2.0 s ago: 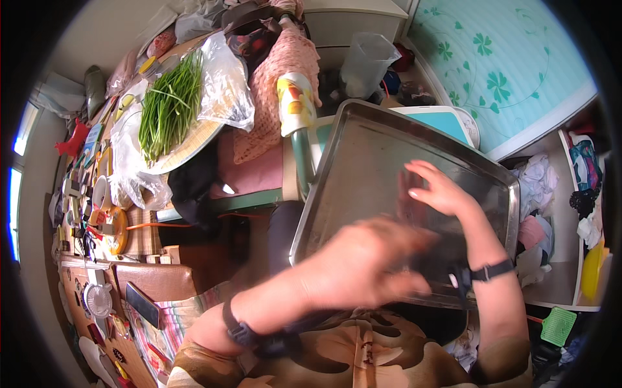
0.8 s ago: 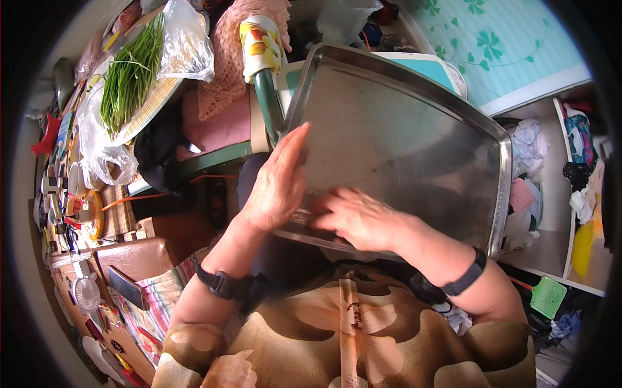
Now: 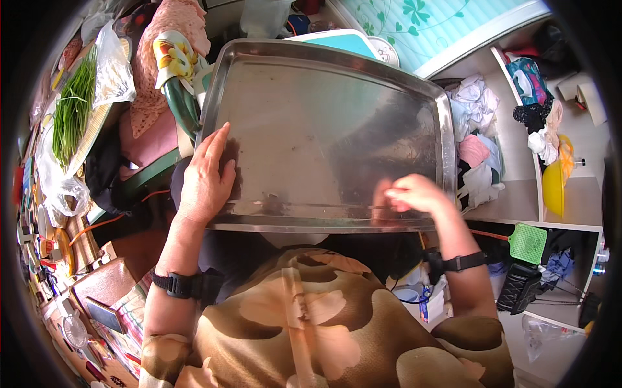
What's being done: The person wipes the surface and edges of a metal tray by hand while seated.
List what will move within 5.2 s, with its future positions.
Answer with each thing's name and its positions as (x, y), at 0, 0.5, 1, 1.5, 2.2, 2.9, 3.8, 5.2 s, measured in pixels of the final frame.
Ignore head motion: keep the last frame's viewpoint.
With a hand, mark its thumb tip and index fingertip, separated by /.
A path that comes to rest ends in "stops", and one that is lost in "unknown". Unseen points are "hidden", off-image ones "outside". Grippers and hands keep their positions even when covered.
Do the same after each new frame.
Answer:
left hand: (225, 165)/(226, 126) (221, 165)/(222, 128) (226, 168)/(234, 143) (225, 167)/(237, 148) (222, 163)/(234, 146) (221, 166)/(233, 148) (232, 174)/(237, 155) (242, 187)/(249, 161)
right hand: (387, 194)/(391, 200) (367, 216)/(363, 213) (364, 166)/(357, 154) (347, 202)/(336, 205) (409, 218)/(418, 218) (261, 218)/(273, 210) (364, 126)/(373, 97) (266, 98)/(270, 65)

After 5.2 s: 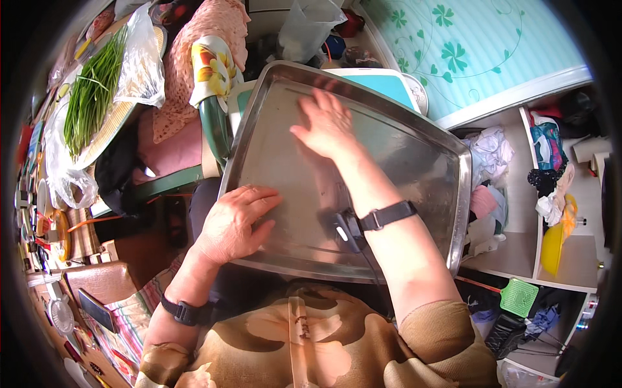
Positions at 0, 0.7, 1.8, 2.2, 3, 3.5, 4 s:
left hand: (265, 222)/(277, 199) (262, 221)/(276, 181) (249, 200)/(264, 172) (341, 253)/(363, 231) (430, 302)/(437, 300) (260, 286)/(266, 277) (251, 290)/(270, 270)
right hand: (298, 129)/(308, 94) (282, 143)/(281, 110) (389, 207)/(382, 189) (499, 119)/(488, 103) unknown

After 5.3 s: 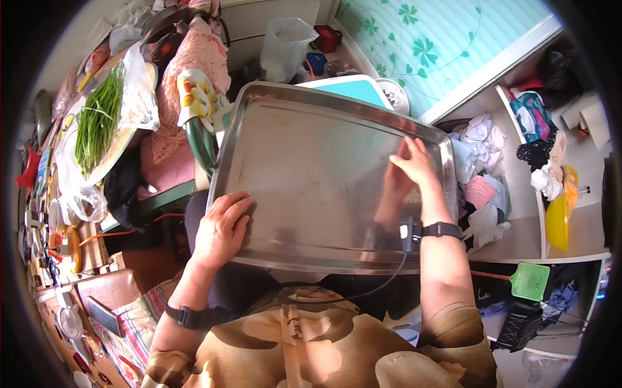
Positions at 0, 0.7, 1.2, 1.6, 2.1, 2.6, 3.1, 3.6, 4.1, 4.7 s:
left hand: (244, 218)/(250, 198) (243, 221)/(248, 200) (227, 208)/(233, 177) (221, 201)/(221, 169) (224, 197)/(227, 169) (227, 204)/(229, 175) (227, 212)/(234, 186) (229, 212)/(238, 186) (227, 210)/(234, 187) (227, 204)/(231, 182)
right hand: (386, 160)/(400, 137) (414, 154)/(424, 139) (303, 215)/(293, 178) (254, 210)/(240, 180) (342, 247)/(332, 247) (306, 225)/(287, 195) (300, 230)/(287, 190) (349, 251)/(339, 206) (368, 239)/(375, 192) (402, 223)/(400, 205)

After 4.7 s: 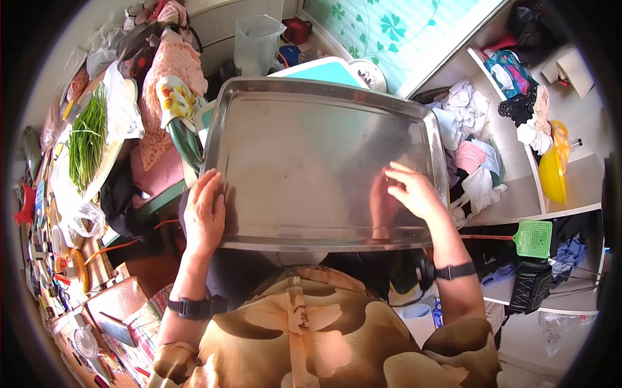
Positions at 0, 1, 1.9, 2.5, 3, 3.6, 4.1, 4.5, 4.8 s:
rectangular stainless steel tray: (323, 165) (323, 165) (347, 155) (320, 127) (321, 127) (314, 130) (311, 132) (310, 124) (319, 101)
left hand: (215, 194)/(215, 172) (217, 202)/(217, 181) (207, 184)/(202, 168) (163, 127)/(166, 106) (166, 117)/(172, 98) (148, 110)/(153, 93) (146, 107)/(153, 88) (134, 101)/(143, 81) (118, 87)/(134, 56)
right hand: (391, 190)/(387, 172) (426, 166)/(435, 144) (469, 182)/(463, 182) (451, 178)/(445, 179) (449, 181)/(442, 180) (447, 185)/(438, 187) (449, 188)/(441, 189) (438, 186)/(430, 187) (441, 177)/(433, 177)

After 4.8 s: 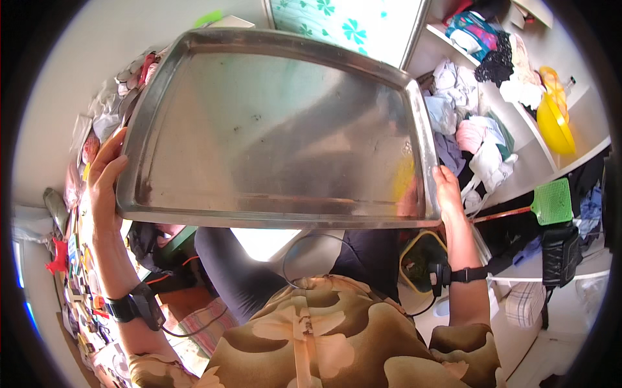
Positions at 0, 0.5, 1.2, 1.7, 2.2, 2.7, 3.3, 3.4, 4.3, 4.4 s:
rectangular stainless steel tray: (282, 131) (312, 114) (345, 129) (364, 131) (389, 121) (404, 120) (407, 124) stops
left hand: (121, 160)/(127, 134) (140, 147)/(139, 117) (175, 150)/(175, 120) (194, 140)/(193, 112) (211, 118)/(206, 85) (226, 92)/(224, 53) (227, 76)/(224, 39) (230, 73)/(227, 38) (235, 65)/(233, 22) (232, 66)/(230, 25)
right hand: (433, 167)/(426, 169) (457, 168)/(449, 168) (473, 176)/(465, 179) (484, 190)/(476, 193) (491, 202)/(483, 202) (496, 212)/(489, 211) (491, 219)/(484, 219) (491, 222)/(485, 221) (485, 236)/(479, 235) (484, 237)/(478, 234)

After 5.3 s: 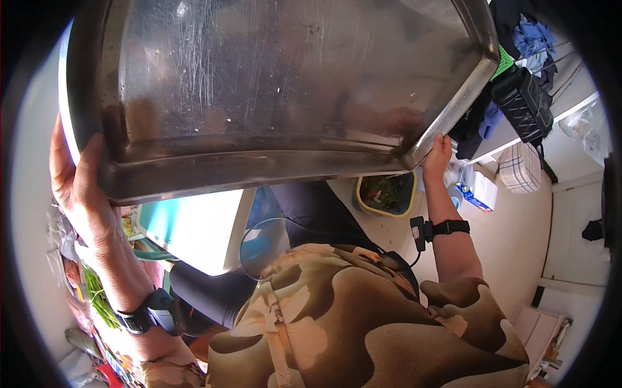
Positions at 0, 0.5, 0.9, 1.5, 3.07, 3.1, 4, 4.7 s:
rectangular stainless steel tray: (274, 60) (296, 48) (303, 44) (311, 48) (330, 53) (329, 55) (321, 61) (307, 70)
left hand: (92, 138)/(73, 108) (100, 132)/(77, 98) (107, 133)/(77, 101) (121, 139)/(89, 104) (141, 156)/(107, 116) (142, 156)/(109, 115) (146, 149)/(108, 110) (139, 145)/(112, 110)
right hand: (440, 133)/(433, 133) (451, 127)/(444, 130) (454, 128)/(448, 131) (453, 138)/(450, 138) (449, 147)/(444, 147) (449, 147)/(443, 146) (449, 145)/(444, 147) (449, 139)/(445, 143)

